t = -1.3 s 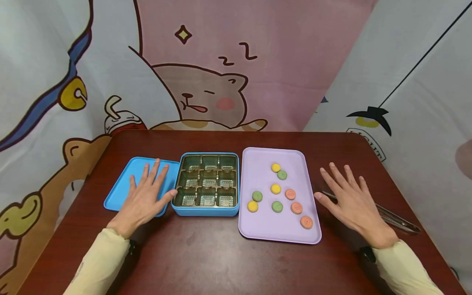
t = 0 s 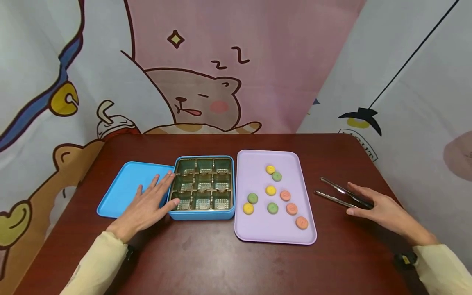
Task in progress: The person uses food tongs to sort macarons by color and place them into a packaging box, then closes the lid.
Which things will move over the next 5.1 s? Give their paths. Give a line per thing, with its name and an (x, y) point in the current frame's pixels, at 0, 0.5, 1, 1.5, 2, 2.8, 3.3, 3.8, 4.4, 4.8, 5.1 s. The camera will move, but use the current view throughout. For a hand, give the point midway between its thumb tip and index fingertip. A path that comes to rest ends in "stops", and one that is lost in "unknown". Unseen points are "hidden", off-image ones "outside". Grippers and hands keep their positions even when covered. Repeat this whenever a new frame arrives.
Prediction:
metal food tongs: (361, 202) (358, 201) (357, 199) (351, 199) (335, 205) (322, 212) (318, 210) (317, 209) (306, 202) (286, 195) (266, 192)
green macaron: (273, 208) (273, 208) (273, 208) (273, 208) (273, 208) (273, 208) (273, 208) (272, 207) (265, 199) (244, 195) (225, 196)
right hand: (354, 196) (354, 201) (357, 201) (347, 197) (331, 205) (321, 214) (319, 212) (317, 212) (310, 206) (291, 200) (270, 196)

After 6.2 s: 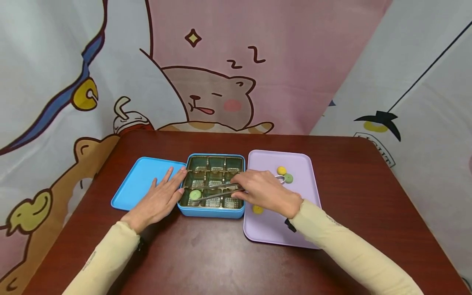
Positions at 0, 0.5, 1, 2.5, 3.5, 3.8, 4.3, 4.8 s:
metal food tongs: (236, 188) (234, 188) (252, 184) (320, 203) (313, 202) (313, 202) (313, 203) (314, 199)
right hand: (237, 191) (234, 190) (254, 186) (324, 208) (313, 207) (312, 207) (312, 207) (315, 203)

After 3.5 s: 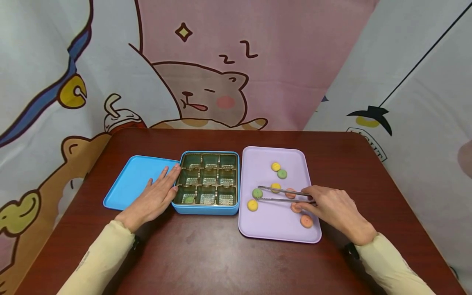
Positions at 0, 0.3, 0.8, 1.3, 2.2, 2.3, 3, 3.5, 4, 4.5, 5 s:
metal food tongs: (307, 197) (307, 197) (307, 198) (308, 194) (284, 182) (282, 181) (262, 176) (251, 174) (240, 173) (236, 172) (234, 171)
green macaron: (257, 193) (257, 193) (258, 194) (257, 188) (232, 176) (229, 175) (211, 175) (201, 176) (193, 176) stops
right hand: (306, 202) (306, 202) (306, 203) (308, 199) (285, 186) (281, 185) (262, 180) (252, 179) (240, 176) (237, 177) (237, 178)

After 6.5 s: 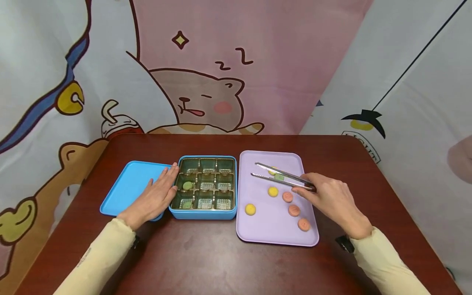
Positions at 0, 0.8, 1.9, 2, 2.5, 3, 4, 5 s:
metal food tongs: (302, 184) (323, 188) (321, 188) (322, 189) (320, 185) (304, 180) (263, 169) (236, 163)
green macaron: (279, 177) (279, 177) (279, 178) (279, 178) (275, 173) (256, 169) (214, 165) (191, 165)
right hand: (305, 187) (327, 192) (325, 193) (325, 193) (322, 189) (304, 184) (261, 173) (236, 167)

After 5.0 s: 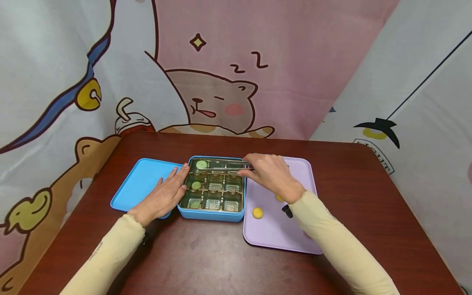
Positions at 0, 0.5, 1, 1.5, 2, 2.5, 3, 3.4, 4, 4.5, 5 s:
metal food tongs: (246, 166) (242, 165) (241, 165) (255, 162) (289, 165) (310, 177) (316, 188) (316, 196) (316, 210) (311, 216) (310, 217)
right hand: (246, 169) (243, 168) (242, 169) (258, 164) (292, 166) (314, 181) (321, 191) (323, 198) (321, 215) (318, 221) (316, 221)

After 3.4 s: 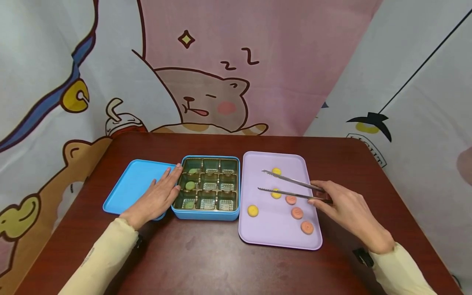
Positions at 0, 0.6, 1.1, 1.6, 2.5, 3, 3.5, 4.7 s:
metal food tongs: (310, 193) (310, 207) (306, 212) (304, 213) (302, 212) (303, 212) (304, 206) (281, 197)
yellow macaron: (253, 211) (253, 211) (253, 211) (253, 211) (253, 211) (252, 212) (252, 204) (227, 195)
right hand: (316, 194) (315, 211) (312, 217) (310, 217) (305, 217) (306, 216) (306, 210) (283, 201)

